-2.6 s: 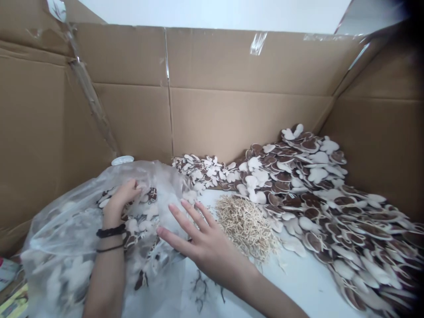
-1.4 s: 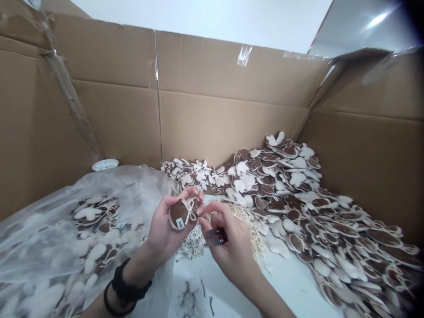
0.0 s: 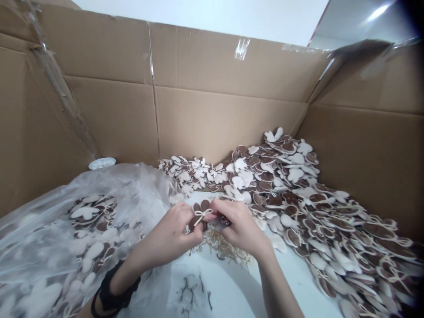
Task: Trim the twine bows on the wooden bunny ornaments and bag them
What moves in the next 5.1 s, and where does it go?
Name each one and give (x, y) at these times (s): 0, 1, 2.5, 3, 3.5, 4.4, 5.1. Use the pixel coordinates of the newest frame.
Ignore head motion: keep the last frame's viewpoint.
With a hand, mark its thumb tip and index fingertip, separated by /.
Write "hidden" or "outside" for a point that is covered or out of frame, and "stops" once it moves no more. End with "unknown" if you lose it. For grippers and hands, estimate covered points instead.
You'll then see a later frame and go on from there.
brown and white bunny ornament: (201, 216) (199, 215) hidden hidden hidden (185, 207) (191, 212)
dark thread snips: (224, 221) (214, 213) (249, 317) hidden hidden (199, 213) (201, 219)
right hand: (214, 216)/(217, 224) (197, 205)/(210, 216) (189, 313)/outside unknown

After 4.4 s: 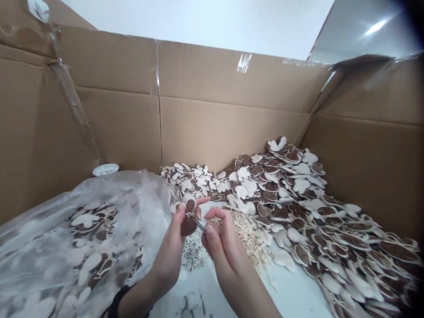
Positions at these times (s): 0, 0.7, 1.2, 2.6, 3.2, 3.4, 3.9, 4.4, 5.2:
brown and white bunny ornament: (187, 219) (193, 225) hidden (189, 222) (200, 218) (203, 219) (208, 227) (214, 231) (204, 226)
dark thread snips: (201, 227) (203, 234) (208, 237) (210, 230) (229, 222) (235, 226) (231, 246) (237, 242) (219, 240)
left hand: (183, 201)/(205, 199) (188, 214)/(203, 201) unknown
right hand: (210, 224)/(203, 222) (207, 219)/(204, 216) (208, 214)/(203, 218) (216, 217)/(213, 216) (204, 219)/(204, 219) (211, 219)/(210, 218) (219, 238)/(213, 233) (227, 238)/(222, 231) (198, 230)/(208, 239)

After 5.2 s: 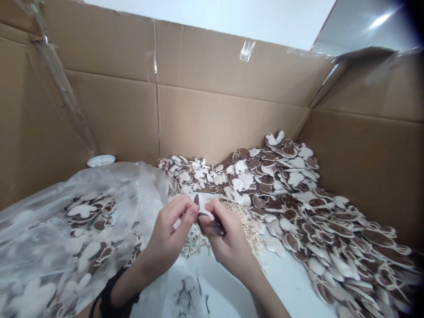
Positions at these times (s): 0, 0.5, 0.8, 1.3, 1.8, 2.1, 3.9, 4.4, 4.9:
brown and white bunny ornament: (203, 215) (205, 225) (234, 188) (230, 212) (208, 227) (199, 212) hidden hidden hidden
dark thread snips: (218, 228) (229, 220) (240, 205) (234, 205) (228, 205) hidden hidden (402, 206) (294, 206)
left hand: (195, 205)/(193, 225) (187, 209)/(190, 230) (205, 301)/outside (201, 296)/(206, 287) (199, 202)/(203, 222) (203, 197)/(198, 215) (131, 202)/(132, 206) unknown
right hand: (198, 218)/(207, 227) (208, 207)/(209, 224) (237, 183)/(240, 197) (238, 191)/(232, 203) (208, 203)/(212, 215) (205, 193)/(209, 218) unknown

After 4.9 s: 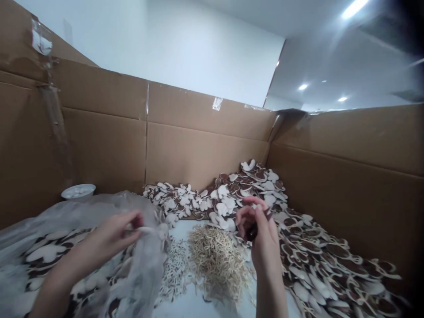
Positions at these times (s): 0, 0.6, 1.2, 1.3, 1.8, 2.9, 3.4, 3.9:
brown and white bunny ornament: (141, 231) (187, 225) (182, 222) (182, 223) (182, 227) (182, 236) (178, 255) (173, 285)
dark thread snips: (258, 224) (206, 226) (207, 235) (205, 237) (202, 237) (197, 238) (203, 249) (212, 266)
left hand: (143, 230)/(140, 232) (166, 228)/(174, 221) (176, 223)/(180, 232) (178, 225)/(177, 235) (181, 230)/(185, 242) (186, 238)/(183, 249) unknown
right hand: (253, 203)/(243, 201) (193, 220)/(196, 229) (193, 223)/(198, 246) (191, 226)/(197, 248) (187, 227)/(195, 239) (183, 228)/(189, 241) unknown

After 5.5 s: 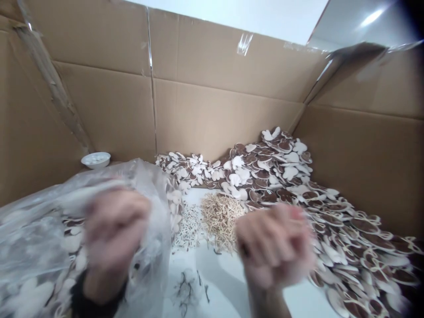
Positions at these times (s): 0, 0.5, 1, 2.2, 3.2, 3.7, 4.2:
brown and white bunny ornament: hidden (178, 201) (188, 204) (192, 204) (204, 207) (208, 211) (214, 200)
dark thread snips: hidden (267, 190) (253, 185) (202, 211) (233, 207) (234, 212) (240, 208)
right hand: (293, 224)/(282, 252) (252, 185)/(252, 193) (241, 182)/(238, 179) (203, 200)/(206, 193) (206, 200)/(206, 212) (212, 204)/(217, 220) (223, 193)/(224, 211)

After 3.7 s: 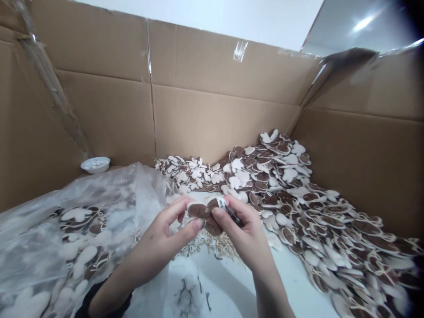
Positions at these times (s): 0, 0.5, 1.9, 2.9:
brown and white bunny ornament: (207, 215) (214, 203) (201, 198) (193, 204)
dark thread snips: (233, 216) (239, 211) (219, 215) (223, 224)
left hand: (200, 217)/(209, 212) (197, 207)/(194, 220) (188, 203)/(188, 217) (194, 200)/(199, 214)
right hand: (211, 208)/(217, 224) (222, 196)/(224, 214) (202, 202)/(208, 208) (191, 218)/(214, 216)

